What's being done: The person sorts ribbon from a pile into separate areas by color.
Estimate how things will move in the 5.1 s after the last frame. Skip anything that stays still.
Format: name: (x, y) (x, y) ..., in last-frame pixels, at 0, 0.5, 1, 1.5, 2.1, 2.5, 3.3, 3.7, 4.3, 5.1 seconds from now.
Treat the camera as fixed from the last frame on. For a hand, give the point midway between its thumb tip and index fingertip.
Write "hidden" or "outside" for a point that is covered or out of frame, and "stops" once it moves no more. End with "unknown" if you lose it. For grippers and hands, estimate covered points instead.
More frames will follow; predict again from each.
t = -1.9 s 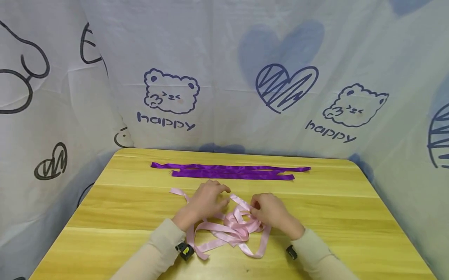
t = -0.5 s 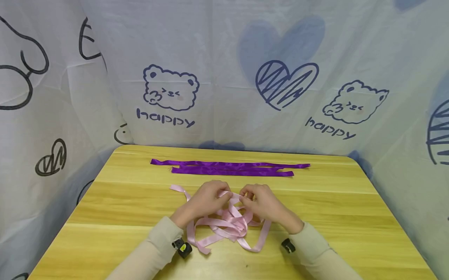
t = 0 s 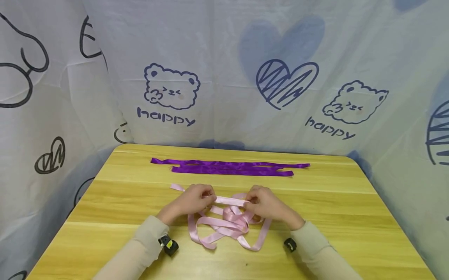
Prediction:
pink satin ribbon: (232, 201) (230, 209) (228, 208) (228, 199) (232, 193) (235, 190) (237, 195) stops
left hand: (216, 196) (208, 204) (198, 203) (182, 193) (169, 190) (161, 189) (159, 187) (159, 187) (155, 185) (191, 173)
right hand: (244, 203) (247, 212) (254, 212) (264, 202) (281, 191) (292, 188) (304, 197) (305, 198) (308, 196) (276, 186)

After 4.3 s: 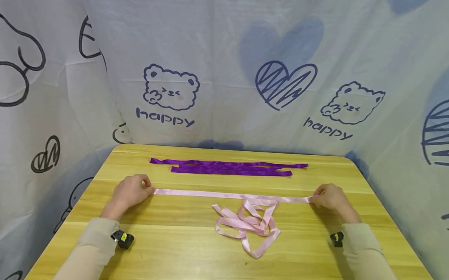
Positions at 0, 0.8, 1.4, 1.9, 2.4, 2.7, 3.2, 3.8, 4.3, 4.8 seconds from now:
pink satin ribbon: (253, 212) (253, 212) (253, 212) (250, 215) (241, 221) (239, 222) (240, 217) (235, 205) (231, 197) (231, 197)
left hand: (155, 186) (190, 174) (220, 185) (232, 199) (235, 211) (237, 213) (228, 217) (209, 204) (190, 197) (171, 196)
right hand: (307, 195) (275, 186) (252, 200) (248, 215) (239, 221) (236, 220) (243, 217) (254, 207) (267, 197) (280, 195)

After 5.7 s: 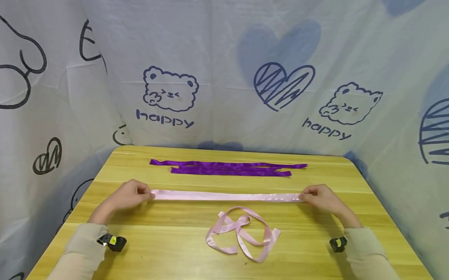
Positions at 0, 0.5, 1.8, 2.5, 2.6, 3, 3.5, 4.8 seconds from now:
pink satin ribbon: (242, 209) (242, 209) (242, 209) (242, 209) (242, 209) (238, 211) (236, 222) (231, 204)
left hand: (155, 196) (154, 197) (164, 184) (220, 202) (223, 205) (230, 210) (226, 219) (210, 200)
right hand: (294, 195) (297, 201) (307, 189) (252, 203) (248, 206) (241, 213) (239, 221) (250, 219)

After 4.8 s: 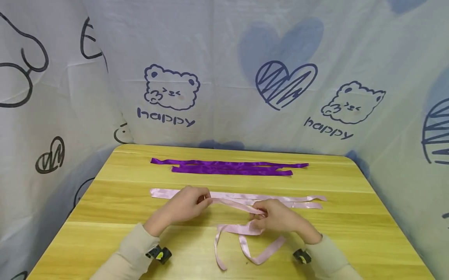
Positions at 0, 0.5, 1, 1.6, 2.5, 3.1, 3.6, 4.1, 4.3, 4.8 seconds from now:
left hand: (211, 199) (201, 198) (183, 198) (177, 198) (172, 200) (173, 201) (172, 191) (197, 193) (208, 196) (225, 213)
right hand: (251, 219) (254, 207) (267, 202) (278, 195) (291, 208) (293, 208) (291, 202) (269, 207) (261, 210) (244, 225)

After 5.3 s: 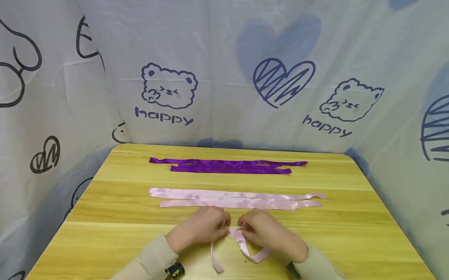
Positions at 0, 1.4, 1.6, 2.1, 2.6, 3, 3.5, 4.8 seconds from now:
pink satin ribbon: (237, 233) (233, 213) (233, 211) (231, 206) (231, 206) (231, 207) (230, 209) (229, 202)
left hand: (227, 225) (208, 205) (205, 202) (198, 199) (199, 198) (196, 194) (192, 193) (176, 194)
right hand: (238, 224) (248, 213) (249, 212) (250, 209) (251, 208) (252, 212) (250, 212) (270, 203)

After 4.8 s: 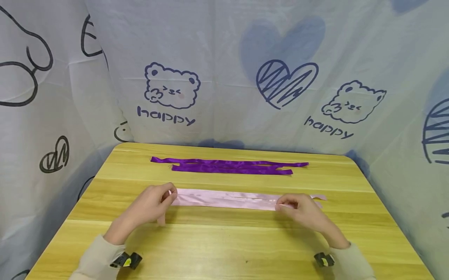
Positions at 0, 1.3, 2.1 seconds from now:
left hand: (178, 195) (165, 202) (160, 203)
right hand: (272, 204) (302, 206) (303, 208)

